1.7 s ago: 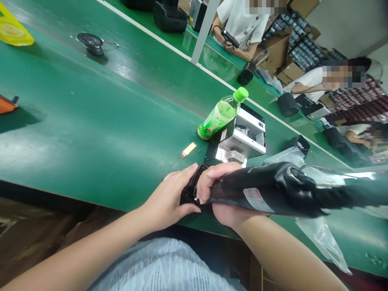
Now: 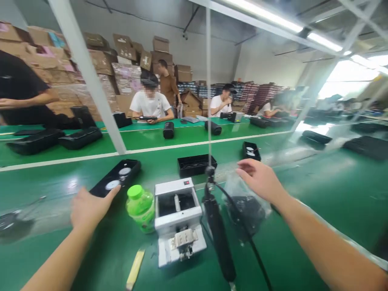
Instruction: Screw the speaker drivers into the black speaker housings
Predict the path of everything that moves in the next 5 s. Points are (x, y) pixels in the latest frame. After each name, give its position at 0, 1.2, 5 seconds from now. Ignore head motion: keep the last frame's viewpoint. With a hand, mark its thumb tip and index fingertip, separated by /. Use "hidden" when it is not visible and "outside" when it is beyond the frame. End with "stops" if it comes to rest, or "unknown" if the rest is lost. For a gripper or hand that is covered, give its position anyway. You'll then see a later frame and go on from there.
black speaker housing: (116, 179) (190, 188) (190, 188)
black speaker housing: (197, 165) hidden outside
round speaker driver with red wire: (8, 221) outside outside
left hand: (118, 184)/(91, 182) outside unknown

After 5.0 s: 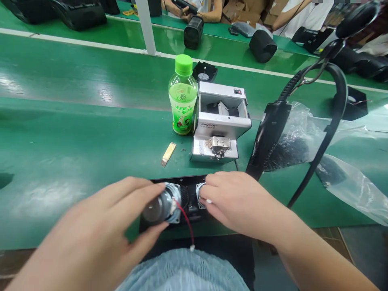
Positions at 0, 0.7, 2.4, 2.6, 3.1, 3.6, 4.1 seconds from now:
black electric screwdriver: (267, 139) (267, 139) outside outside outside outside hidden
round speaker driver with red wire: (204, 195) (206, 195) (213, 190) (218, 189) (217, 189) (209, 191) (205, 193)
right hand: (204, 201)/(207, 206) (213, 204)/(212, 201) outside/(347, 118) outside/(345, 116) outside/(332, 131) unknown

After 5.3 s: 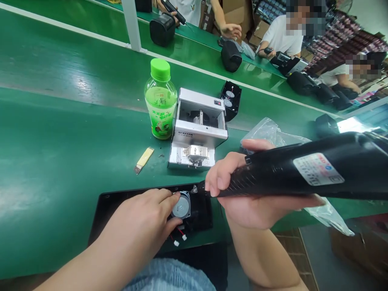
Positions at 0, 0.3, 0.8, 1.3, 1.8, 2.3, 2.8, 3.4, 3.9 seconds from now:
black electric screwdriver: (294, 170) (278, 167) (254, 179) (299, 178) (287, 78) (294, 86) (297, 261) (280, 256) outside

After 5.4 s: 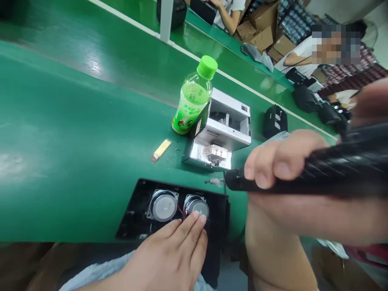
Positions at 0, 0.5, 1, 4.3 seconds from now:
black electric screwdriver: hidden (246, 179) (236, 175) outside
left hand: (200, 256)/(206, 233) (198, 252)/(205, 230) (199, 251)/(205, 230) (169, 214)/(170, 218)

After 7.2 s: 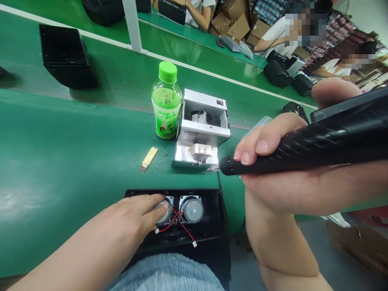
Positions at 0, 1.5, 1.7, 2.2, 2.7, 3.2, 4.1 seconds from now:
black electric screwdriver: (315, 145) (282, 181) (243, 175) (227, 171) (215, 187) (220, 192) (299, 97)
left hand: (148, 214)/(169, 211) (152, 220)/(162, 209) (153, 218)/(164, 209) (156, 218)/(161, 213) (159, 218)/(162, 212) (158, 217)/(162, 211) (156, 215)/(160, 211)

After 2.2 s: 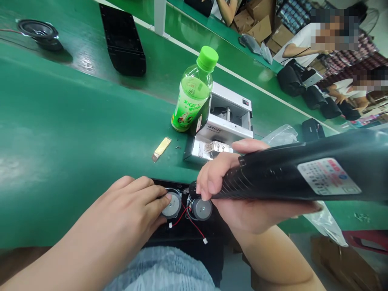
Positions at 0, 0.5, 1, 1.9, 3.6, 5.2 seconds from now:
black electric screwdriver: (291, 174) (291, 190) (276, 195) outside hidden hidden

